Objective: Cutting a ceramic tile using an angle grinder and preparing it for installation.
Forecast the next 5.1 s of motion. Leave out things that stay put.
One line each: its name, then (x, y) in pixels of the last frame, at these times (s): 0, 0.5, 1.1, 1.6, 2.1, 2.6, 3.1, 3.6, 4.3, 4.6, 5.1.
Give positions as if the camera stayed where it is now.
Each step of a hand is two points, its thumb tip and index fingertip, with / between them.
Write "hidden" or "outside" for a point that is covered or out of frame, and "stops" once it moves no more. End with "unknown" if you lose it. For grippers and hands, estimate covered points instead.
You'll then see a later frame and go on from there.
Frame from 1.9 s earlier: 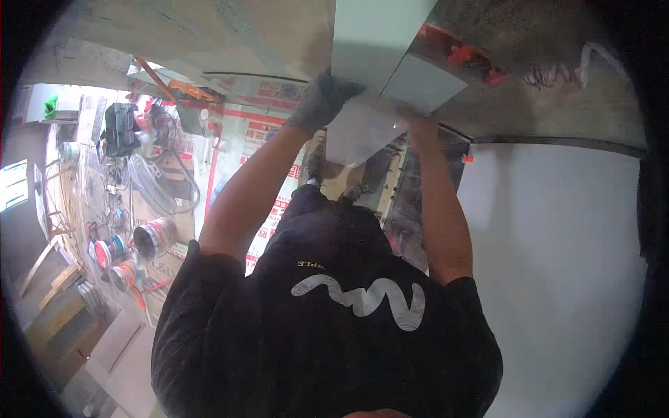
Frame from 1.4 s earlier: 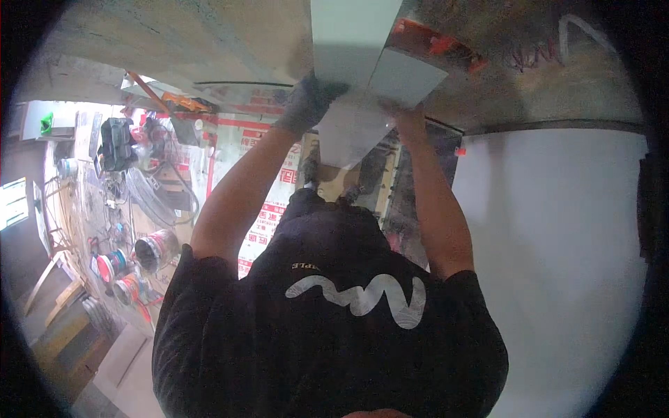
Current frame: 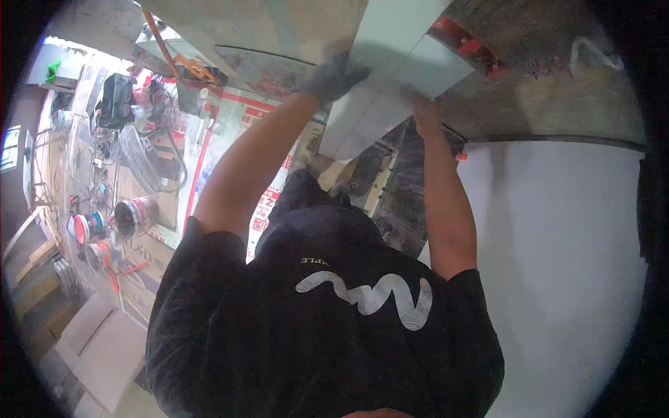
shorter pale ceramic tile strip: (402, 94) (393, 130) (271, 154) (149, 221) (119, 274) (100, 294) (91, 328) (88, 326) (76, 323) stops
longer pale ceramic tile strip: (378, 52) (393, 26) stops
left hand: (347, 86)/(336, 74) (282, 39)/(278, 35) (152, 201)/(146, 200) (223, 321)/(230, 320) (162, 287)/(167, 285) (135, 302)/(139, 295) (125, 346)/(119, 336) (127, 356)/(123, 351) (106, 341)/(103, 337) (100, 334)/(98, 332) (94, 318)/(92, 313)
right hand: (378, 103)/(389, 91) (333, 51)/(333, 37) (145, 147)/(139, 132) (133, 210)/(132, 196) (90, 287)/(85, 280) (62, 293)/(59, 285) (60, 321)/(60, 314) (62, 315)/(63, 314) (48, 308)/(49, 304) (52, 312)/(52, 308) (59, 326)/(61, 324)

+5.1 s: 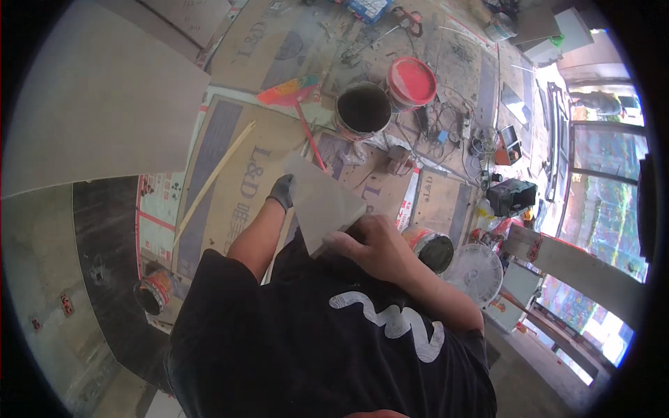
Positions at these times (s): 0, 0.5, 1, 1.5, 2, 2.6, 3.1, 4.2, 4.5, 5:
shorter pale ceramic tile strip: (319, 196) (290, 221) (290, 224) (292, 218) (394, 221) (486, 223) (519, 239) (543, 237) stops
left hand: (300, 194)/(312, 189) (276, 215)/(285, 211) (270, 231)/(278, 225) (279, 173)/(292, 168) (378, 114)/(391, 121) (463, 164)/(467, 170) (506, 181)/(510, 186) (541, 229)/(542, 231) (537, 213)/(543, 229) (525, 216)/(534, 227)
right hand: (455, 241)/(447, 238) (315, 280)/(323, 256) (278, 306)/(289, 296) (274, 305)/(282, 276) (449, 276)/(439, 241) (535, 282)/(518, 261) (529, 331)/(523, 314) (539, 268)/(532, 251) (547, 264)/(539, 247) (537, 262)/(527, 251)

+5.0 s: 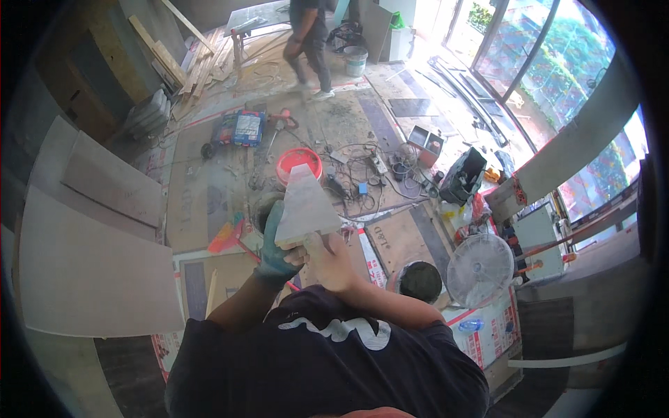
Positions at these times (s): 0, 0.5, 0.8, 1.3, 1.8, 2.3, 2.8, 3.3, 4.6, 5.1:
shorter pale ceramic tile strip: (305, 203) (306, 201) (305, 202) (313, 197) (309, 199) (315, 201) (371, 209) (360, 163) (314, 182) (314, 182)
angle grinder with orange disc: (337, 188) (337, 188) (337, 188) (337, 188) (337, 188) (337, 188) (337, 188) (337, 188) (337, 188) (340, 171)
left hand: (262, 209)/(289, 206) (271, 202)/(292, 208) (280, 204)/(299, 211) (296, 199)/(323, 205) (281, 210)/(307, 210) (275, 216)/(299, 222) (317, 221)/(338, 222) (333, 184)/(340, 183) (318, 222)/(321, 225) (333, 219)/(339, 223)
right hand: (294, 230)/(284, 231) (299, 223)/(284, 225) (306, 223)/(291, 224) (326, 222)/(305, 225) (311, 231)/(294, 235) (307, 237)/(293, 242) (347, 230)/(331, 236) (354, 172)/(343, 177) (352, 209)/(354, 214) (354, 220)/(357, 225)

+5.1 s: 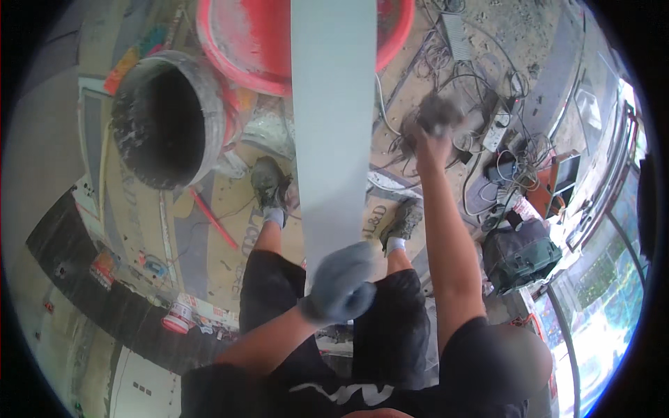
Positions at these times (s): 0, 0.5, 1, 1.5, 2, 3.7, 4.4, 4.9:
shorter pale ceramic tile strip: (333, 120) (333, 120) (333, 120) (333, 120) (338, 159) (334, 134) (335, 130) (341, 121)
angle grinder with orange disc: (434, 118) (505, 284) (502, 288) (433, 268) (419, 243) (383, 266) (381, 268) (402, 189)
left hand: (312, 197)/(320, 203) (409, 372)/(407, 334) outside (393, 358)/(387, 344) (457, 387)/(471, 359) (326, 262)/(322, 264) (325, 272)/(325, 275) (314, 258)/(314, 258)
right hand: (336, 265)/(337, 259) (523, 188)/(520, 189) (530, 245)/(535, 230) (539, 385)/(555, 346) (492, 390)/(495, 343) (391, 301)/(394, 283) (413, 243)/(414, 225) (376, 303)/(383, 282)

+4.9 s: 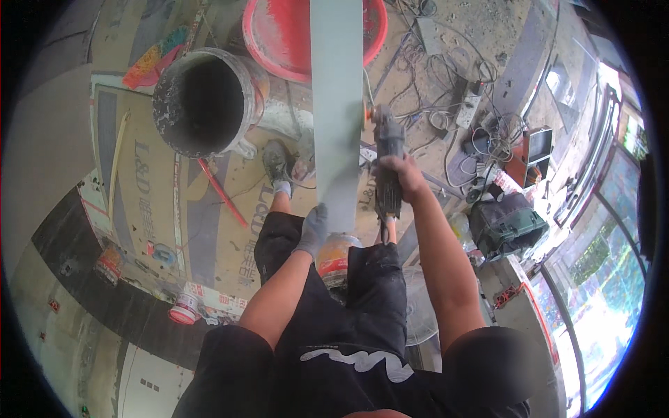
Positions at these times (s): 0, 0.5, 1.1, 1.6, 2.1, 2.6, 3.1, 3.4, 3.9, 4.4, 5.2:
shorter pale ceramic tile strip: (338, 104) (335, 99) (312, 89) (306, 97) (305, 101) (295, 101) (292, 101) (305, 102) (317, 107) (325, 106) (323, 115)
angle grinder with orange disc: (388, 159) (380, 202) (400, 179) (413, 233) (403, 228) (397, 241) (402, 255) (394, 244) (394, 243) (394, 147) (390, 200)
left hand: (324, 195)/(322, 202) (321, 192)/(319, 201) (313, 222)/(309, 229) (336, 265)/(329, 269) (344, 251)/(344, 252) (319, 219)/(316, 213) (319, 198)/(322, 196) (324, 179)/(327, 178) (312, 163)/(318, 159) (315, 178)/(314, 175) (329, 226)/(335, 229)
right hand: (373, 229)/(377, 216) (367, 219)/(370, 211) (403, 186)/(399, 179) (401, 266)/(395, 259) (405, 222)/(399, 216) (396, 233)/(398, 220) (398, 228)/(395, 219) (395, 227)/(394, 218) (394, 212)/(392, 202) (385, 224)/(386, 216) (391, 182)/(390, 177)

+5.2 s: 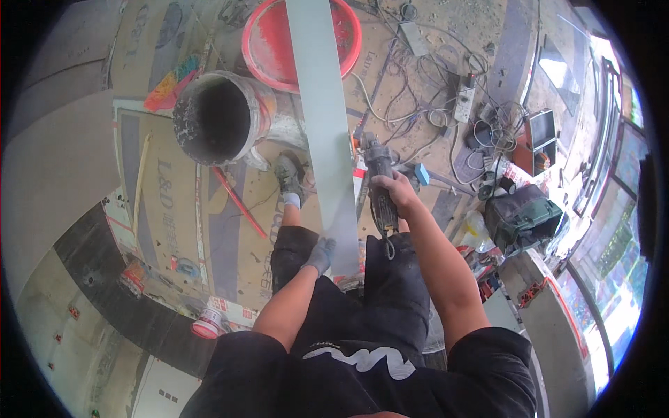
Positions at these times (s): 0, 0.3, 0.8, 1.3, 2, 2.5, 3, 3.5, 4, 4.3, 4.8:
shorter pale ceramic tile strip: (325, 120) (328, 120) (325, 112) (313, 128) (313, 154) (307, 155) (302, 159) (299, 159) (298, 160) (298, 149) (292, 137)
angle grinder with orange disc: (380, 181) (379, 146) (412, 202) (452, 192) (372, 251) (350, 221) (341, 160) (347, 208) (345, 244) (333, 201) (332, 88)
left hand: (332, 217)/(340, 221) (325, 221)/(335, 228) (327, 228)/(327, 230) (332, 261)/(331, 263) (311, 259)/(321, 267) (299, 197)/(308, 212) (307, 170)/(308, 188) (307, 183)/(315, 198) (306, 178)/(311, 199) (299, 159)/(306, 177) (290, 135)/(291, 152)
right hand: (378, 163)/(379, 160) (370, 122)/(370, 123) (379, 193)/(377, 190) (363, 160)/(362, 161) (392, 242)/(397, 229) (396, 236)/(401, 213) (367, 263)/(359, 237) (357, 248)/(357, 220) (355, 189)/(358, 160) (348, 229)/(346, 195) (350, 199)/(353, 168)

